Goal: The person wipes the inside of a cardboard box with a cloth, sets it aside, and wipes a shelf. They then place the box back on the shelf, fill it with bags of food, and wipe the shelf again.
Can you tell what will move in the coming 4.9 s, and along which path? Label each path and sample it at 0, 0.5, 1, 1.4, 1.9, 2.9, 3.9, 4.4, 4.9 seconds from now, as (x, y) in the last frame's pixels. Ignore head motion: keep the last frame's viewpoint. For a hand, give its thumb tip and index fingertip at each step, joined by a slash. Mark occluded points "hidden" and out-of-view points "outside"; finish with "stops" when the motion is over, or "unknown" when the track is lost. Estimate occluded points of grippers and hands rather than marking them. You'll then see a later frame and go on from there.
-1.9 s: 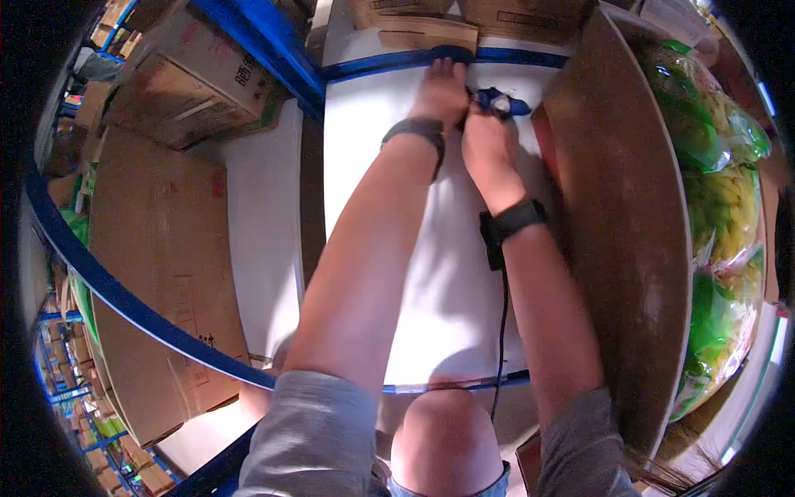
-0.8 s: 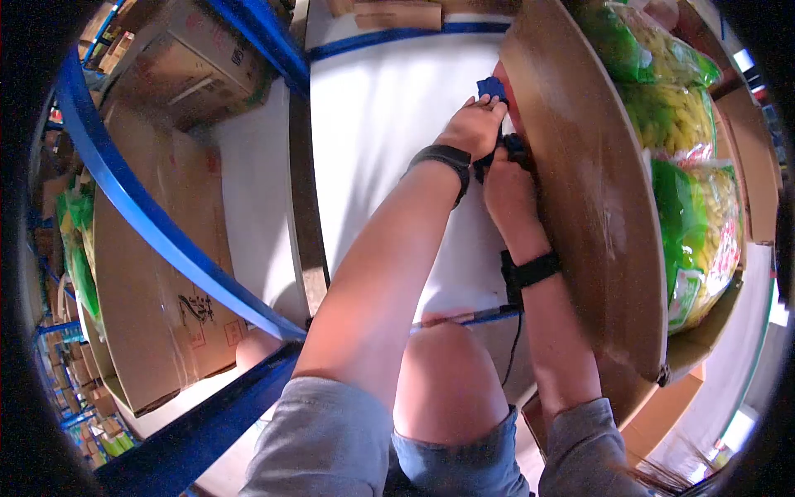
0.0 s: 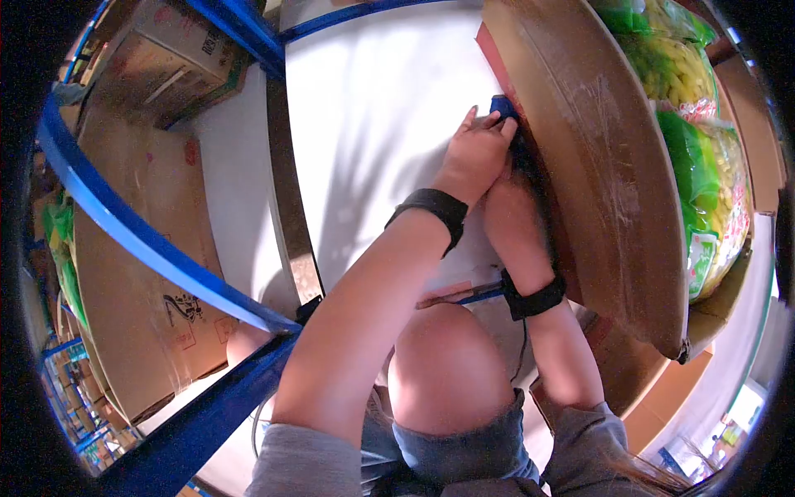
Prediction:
blue cloth: (509, 124) (493, 89) (467, 46) (486, 70) (518, 167) (535, 300) (592, 381) (577, 391) (533, 199)
left hand: (500, 140)/(507, 126) (485, 99)/(484, 83) (457, 24)/(452, 40) (479, 84)/(483, 62) (509, 163)/(510, 155) (527, 285)/(528, 280) (588, 359)/(576, 365) (596, 402)/(568, 391) (514, 231)/(510, 216)
right hand: (485, 186)/(493, 169) (486, 145)/(490, 139) (460, 64)/(463, 47) (479, 108)/(481, 98) (512, 226)/(530, 195) (534, 327)/(553, 295) (634, 384)/(626, 364) (559, 395)/(592, 357) (529, 237)/(523, 220)

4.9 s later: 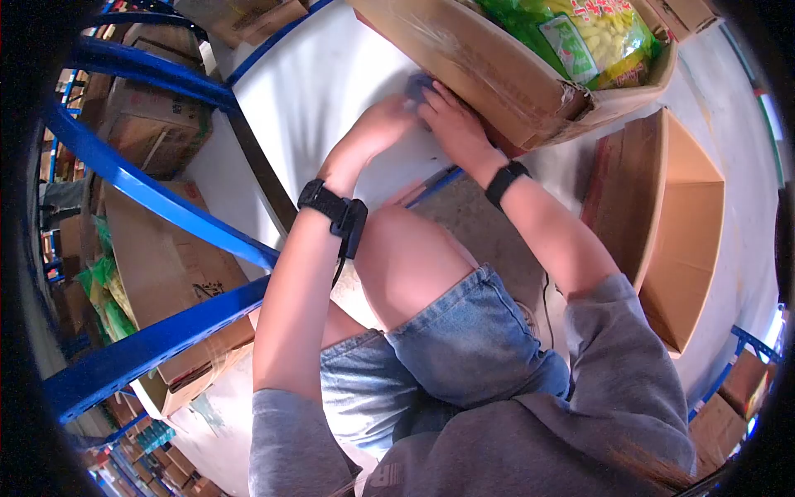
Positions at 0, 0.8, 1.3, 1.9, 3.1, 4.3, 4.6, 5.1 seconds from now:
blue cloth: (419, 89) (461, 117) (448, 153) (448, 131) (417, 114) (361, 180) (340, 128) (299, 67)
left hand: (412, 116)/(412, 111) (449, 131)/(460, 129) (429, 147)/(429, 150) (448, 134)/(440, 134) (412, 134)/(408, 130) (355, 196)/(350, 189) (328, 140)/(323, 136) (297, 77)/(296, 79)
right hand: (435, 119)/(423, 109) (457, 149)/(456, 148) (433, 184)/(426, 170) (443, 157)/(446, 151) (429, 148)/(431, 112) (378, 180)/(362, 167) (349, 131)/(336, 121) (316, 74)/(306, 65)

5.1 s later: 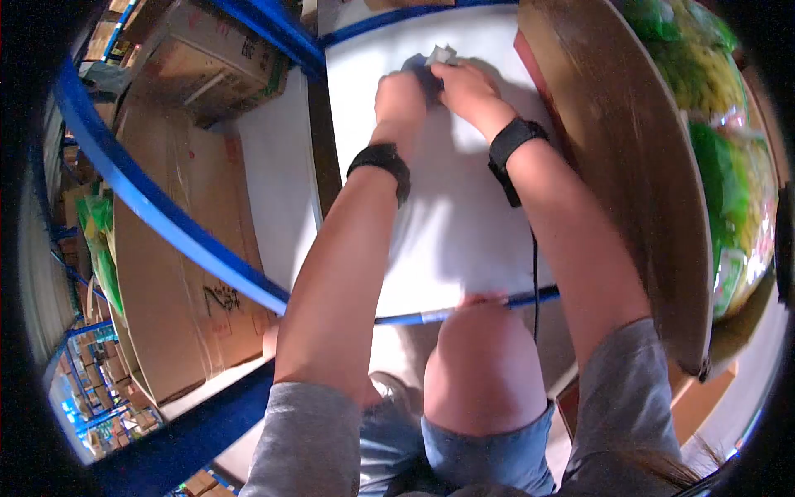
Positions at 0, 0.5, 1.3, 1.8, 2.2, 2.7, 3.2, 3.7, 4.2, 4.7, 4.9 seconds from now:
blue cloth: (426, 73) (381, 46) (488, 58) (469, 139) (467, 226) (474, 291) (506, 105) (489, 78) (456, 157) (446, 277) (479, 192)
left hand: (418, 84)/(414, 83) (368, 55)/(365, 39) (472, 79)/(477, 74) (450, 156)/(458, 137) (447, 235)/(460, 206) (451, 289)/(460, 276) (414, 256)/(399, 204) (409, 257)/(399, 200) (410, 256)/(377, 199) (409, 253)/(378, 195) (406, 260)/(367, 209)
right hand: (445, 95)/(437, 76) (392, 64)/(388, 59) (491, 82)/(480, 50) (498, 164)/(463, 129) (498, 250)/(460, 232) (505, 311)/(480, 292) (518, 118)/(522, 91) (507, 85)/(494, 65) (481, 161)/(451, 141) (461, 276)/(431, 262) (493, 175)/(487, 137)

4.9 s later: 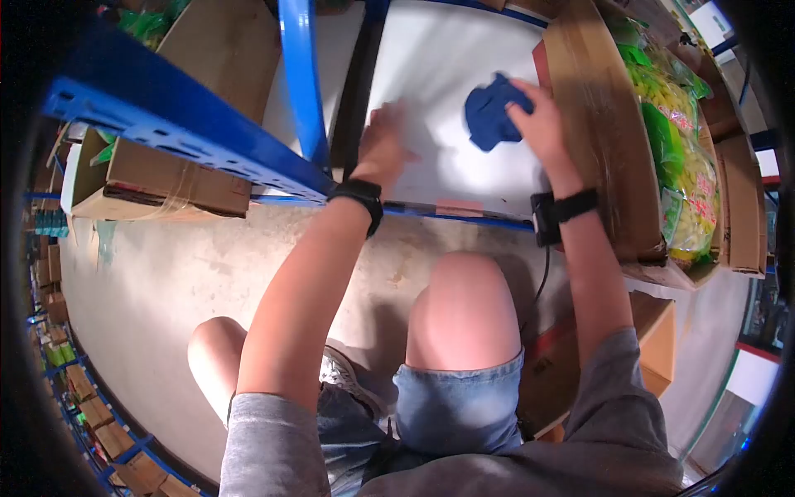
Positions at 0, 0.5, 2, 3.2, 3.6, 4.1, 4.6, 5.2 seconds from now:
blue cloth: (494, 113) (434, 131) (447, 330) (527, 387) (525, 383) (498, 438) outside outside
empty cardboard box: (627, 354) (627, 354) (627, 354) (627, 354) (595, 410) (584, 453) (574, 493) outside
left hand: (411, 158)/(399, 102) (389, 202)/(393, 187) (446, 315)/(449, 304) (534, 382)/(551, 370) (545, 375)/(542, 371) (516, 465)/(531, 418) outside/(478, 486) outside/(389, 481)
right hand: (509, 103)/(513, 79) (448, 133)/(429, 114) (447, 330)/(460, 306) (584, 454)/(595, 457) (555, 464)/(558, 455) outside outside outside

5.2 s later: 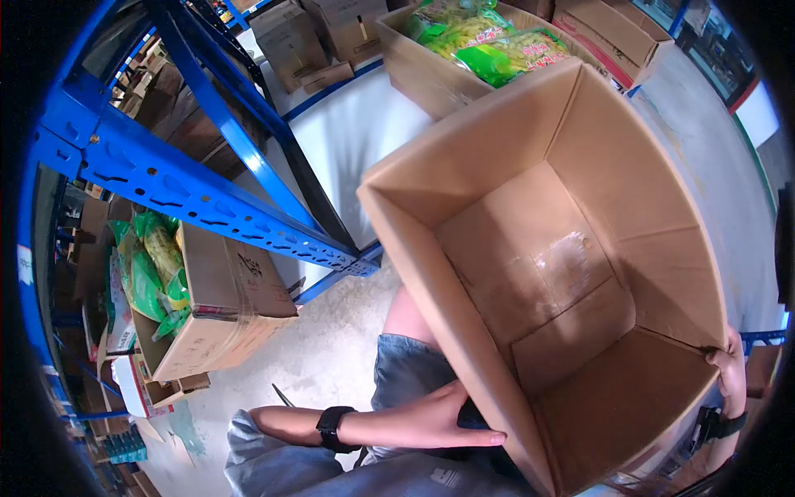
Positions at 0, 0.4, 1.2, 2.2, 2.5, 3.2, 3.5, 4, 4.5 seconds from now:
blue cloth: (478, 429) (436, 439) (416, 435) (341, 308) (315, 267) (295, 241) (263, 286) (245, 296) (224, 308)
empty cardboard box: (547, 273) (512, 277) (512, 265) (379, 130) (379, 120) (391, 115) (348, 127) (326, 178) (326, 178)
left hand: (496, 444)/(496, 382) (464, 461)/(467, 414) (427, 424)/(415, 398) (349, 277)/(304, 259) (343, 257)/(294, 246) (352, 270)/(294, 234) (310, 326)/(264, 280) (276, 342)/(229, 300) (180, 349)/(162, 342)
right hand: (713, 365)/(714, 324) (705, 345)/(692, 307) (711, 299)/(698, 256) (491, 182)/(498, 152) (463, 150)/(471, 123) (435, 115)/(441, 90) (390, 146)/(399, 130) (282, 316)/(269, 294) (212, 278)/(210, 273)

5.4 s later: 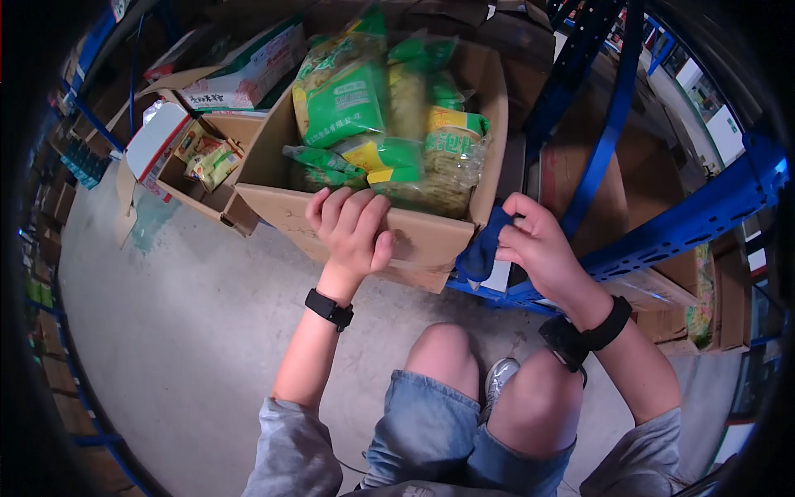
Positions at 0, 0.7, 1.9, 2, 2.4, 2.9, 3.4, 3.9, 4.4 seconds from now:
blue cloth: (484, 246) (478, 264) (481, 259) (471, 256) (460, 262) (492, 269) (463, 274) (467, 311) (456, 291)
cardboard box of green food bags: (379, 155) (375, 159) (419, 220) stops
left hand: (392, 227)/(383, 201) (368, 243)/(353, 210) (372, 242)/(364, 206) (360, 247)/(368, 204) (468, 335)/(482, 312) (448, 312)/(453, 303) (435, 316)/(439, 311) (450, 309)/(454, 307) (446, 290)/(457, 289)
right hand: (496, 232)/(500, 223) (500, 239)/(489, 232) (487, 279)/(481, 258) (475, 277)/(473, 251) (454, 283)/(459, 265) (492, 292)/(492, 284) (468, 287)/(472, 269) (481, 310)/(472, 307) (461, 295)/(455, 291)

